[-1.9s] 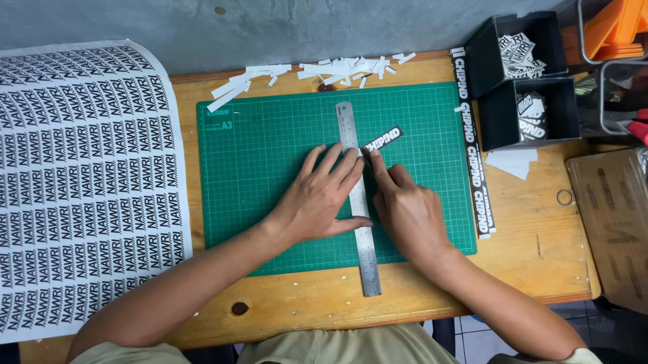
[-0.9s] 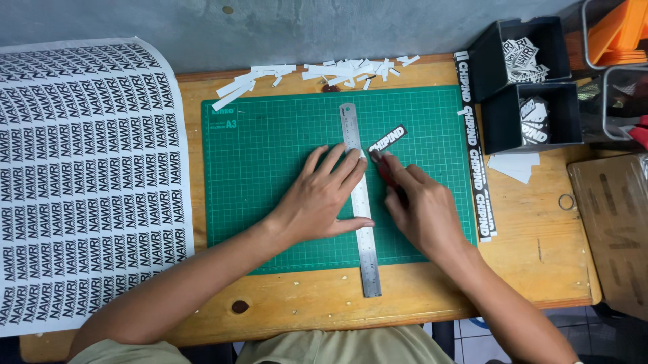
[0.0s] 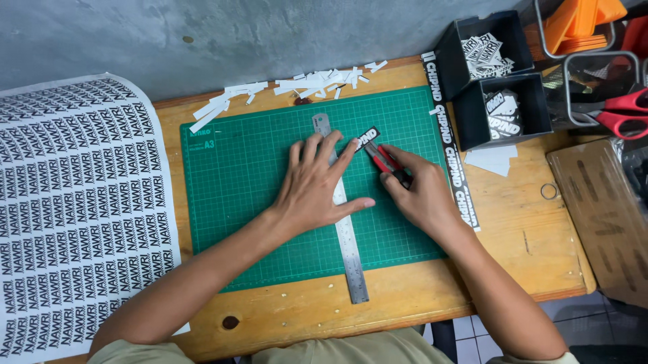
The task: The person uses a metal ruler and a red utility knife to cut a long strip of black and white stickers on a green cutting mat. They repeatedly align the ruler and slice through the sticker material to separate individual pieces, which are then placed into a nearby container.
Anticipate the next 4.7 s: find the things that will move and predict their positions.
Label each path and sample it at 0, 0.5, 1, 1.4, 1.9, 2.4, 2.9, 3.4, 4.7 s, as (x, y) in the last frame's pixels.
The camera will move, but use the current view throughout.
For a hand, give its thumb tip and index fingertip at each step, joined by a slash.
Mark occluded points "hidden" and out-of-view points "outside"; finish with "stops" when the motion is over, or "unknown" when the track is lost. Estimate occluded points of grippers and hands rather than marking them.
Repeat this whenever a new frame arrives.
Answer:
metal ruler: (340, 207) (340, 207) (340, 207) (340, 207) (335, 213) stops
red utility knife: (387, 165) (470, 140) (546, 152) (479, 156) (375, 182) (363, 163) (374, 119) (422, 180) (467, 180)
small CHIPIND sticker: (363, 140) (456, 94) (511, 112) hidden hidden hidden hidden hidden hidden
left hand: (374, 206)/(357, 142) (438, 179)/(445, 97) (499, 145)/(511, 92) (419, 166)/(427, 134) (343, 246)/(340, 187) (335, 247)/(326, 193) (336, 245)/(325, 193) (342, 241)/(336, 190) (415, 259)/(430, 211)
right hand: (386, 175)/(385, 144) (456, 152)/(476, 108) (538, 162)/(547, 129) (476, 174)/(473, 133) (385, 197)/(373, 173) (377, 171)/(361, 157) (385, 131)/(378, 111) (419, 199)/(431, 182) (462, 202)/(483, 184)

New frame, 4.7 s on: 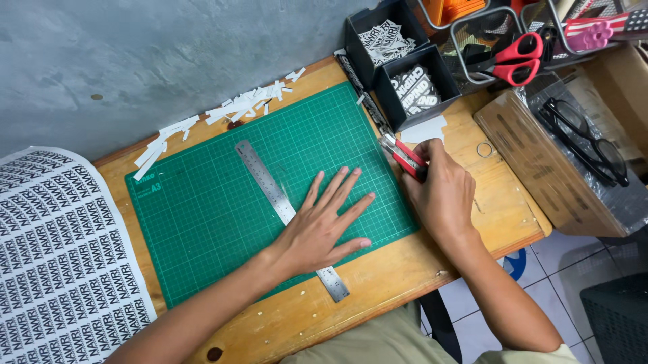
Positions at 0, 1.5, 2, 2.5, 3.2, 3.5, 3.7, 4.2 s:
metal ruler: (291, 219) (291, 219) (291, 223) (309, 200) (309, 201) (326, 194) (351, 193) (329, 191)
red utility knife: (406, 158) (302, 187) (282, 220) (288, 198) (284, 193) (302, 176) (338, 159) (318, 170)
long CHIPIND sticker strip: (383, 129) (272, 188) (232, 182) (231, 192) (221, 194) (217, 192) (223, 194) (246, 193)
left hand: (370, 244)/(375, 196) (280, 250)/(265, 208) (264, 234)/(236, 196) (266, 234)/(235, 203) (252, 232)/(228, 205) (248, 230)/(220, 203) (252, 232)/(224, 205) (269, 231)/(243, 202)
right hand: (408, 179)/(420, 158) (321, 185)/(306, 180) (298, 232)/(297, 216) (305, 210)/(307, 194) (301, 205)/(304, 190) (322, 197)/(320, 180) (348, 181)/(352, 170) (330, 188)/(331, 171)

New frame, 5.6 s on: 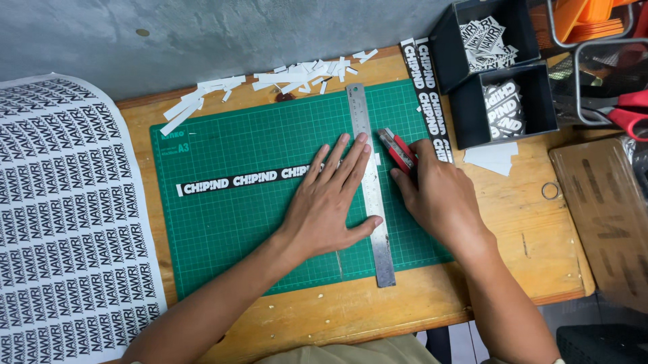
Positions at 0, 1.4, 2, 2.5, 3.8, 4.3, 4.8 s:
red utility knife: (402, 155) (386, 178) (385, 187) (386, 177) (398, 191) (399, 184) (393, 180)
left hand: (380, 219)/(372, 147) (378, 223)/(368, 161) (374, 221)/(366, 163) stops
right hand: (400, 174)/(413, 154) (396, 210)/(392, 164) (390, 223)/(393, 175) (392, 206)/(389, 156) (399, 211)/(400, 169) (407, 208)/(401, 166) (402, 203)/(397, 163)

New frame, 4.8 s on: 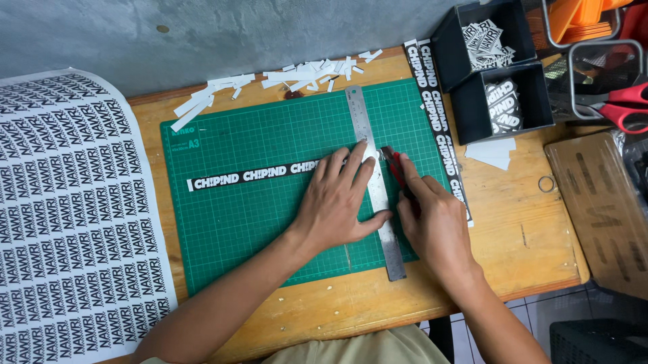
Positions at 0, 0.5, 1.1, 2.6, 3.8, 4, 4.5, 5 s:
metal ruler: (376, 183) (376, 183) (376, 183) (376, 183) (372, 185) (349, 184) (334, 185) (328, 181)
red utility knife: (400, 176) (399, 176) (399, 179) (386, 131) (395, 125) (385, 130) (387, 131) (383, 135)
left hand: (387, 214)/(372, 161) (388, 215)/(374, 161) (387, 215)/(376, 158) (309, 121)/(314, 93) (382, 209)/(366, 161) (364, 200)/(339, 164) (341, 206)/(317, 172) (360, 206)/(323, 162)
right hand: (408, 197)/(403, 159) (408, 198)/(402, 158) (407, 204)/(401, 161) (383, 149)/(381, 103) (389, 144)/(400, 109) (368, 154)/(391, 114) (378, 151)/(393, 115) (376, 153)/(388, 119)

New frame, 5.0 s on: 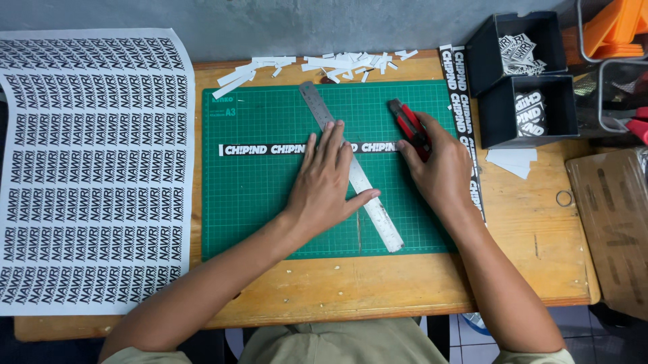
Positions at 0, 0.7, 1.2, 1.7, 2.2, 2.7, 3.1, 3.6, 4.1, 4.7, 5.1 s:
metal ruler: (351, 167) (354, 163) (376, 164) stops
red utility knife: (410, 128) (402, 133) (410, 133) (406, 136) (421, 120) (430, 124) (432, 126) (430, 126) (447, 118) (395, 170) (386, 169)
long CHIPIND sticker strip: (311, 149) (311, 149) (331, 154) stops
left hand: (380, 192)/(350, 147) (369, 197)/(365, 133) (390, 190)/(382, 131) (385, 192)/(376, 138) (385, 192)/(374, 136) (385, 194)/(375, 135) (385, 194)/(375, 135) (384, 195)/(373, 140) (385, 196)/(373, 148) stops
right hand: (401, 145)/(417, 114) (387, 150)/(408, 115) (399, 147)/(415, 124) (399, 149)/(413, 127) (410, 134)/(426, 115) (424, 138)/(439, 125) (426, 140)/(442, 126) (425, 141)/(441, 125) (436, 136)/(453, 106) (400, 191)/(399, 153) (392, 197)/(391, 150)

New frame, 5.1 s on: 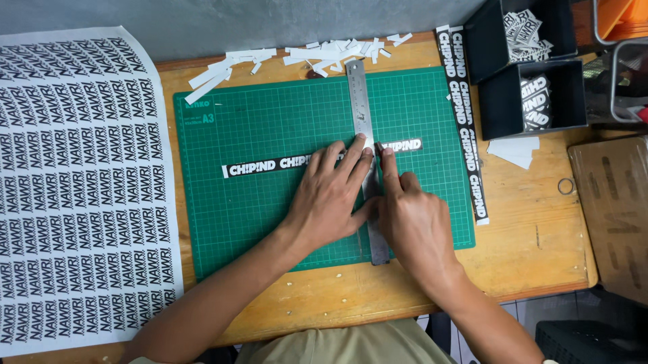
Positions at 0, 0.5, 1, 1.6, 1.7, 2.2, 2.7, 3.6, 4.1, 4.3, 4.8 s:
red utility knife: (383, 169) (427, 203) (435, 212) (534, 165) (561, 161) (565, 150) (447, 155) (430, 163) (431, 164) (425, 163) (455, 138)
long CHIPIND sticker strip: (322, 158) (322, 158) (322, 158) (322, 158) (322, 158) (322, 158) (299, 162) (344, 158) stops
small CHIPIND sticker: (400, 147) (405, 198) (404, 184) (523, 112) (554, 104) (540, 98) hidden hidden hidden hidden hidden
left hand: (378, 202)/(369, 153) (382, 198)/(367, 151) (384, 214)/(403, 180) (421, 157)/(508, 121) (448, 142)/(542, 109) (444, 143)/(508, 85) (355, 213)/(333, 155) (381, 215)/(367, 154) (380, 209)/(371, 144) stops
right hand: (390, 199)/(387, 149) (423, 217)/(427, 182) (435, 225)/(429, 191) (525, 185)/(543, 146) (547, 175)/(567, 133) (557, 166)/(573, 124) (443, 170)/(445, 134) (427, 176)/(429, 145) (427, 177)/(429, 145) (422, 179)/(425, 146) (452, 138)/(456, 108)

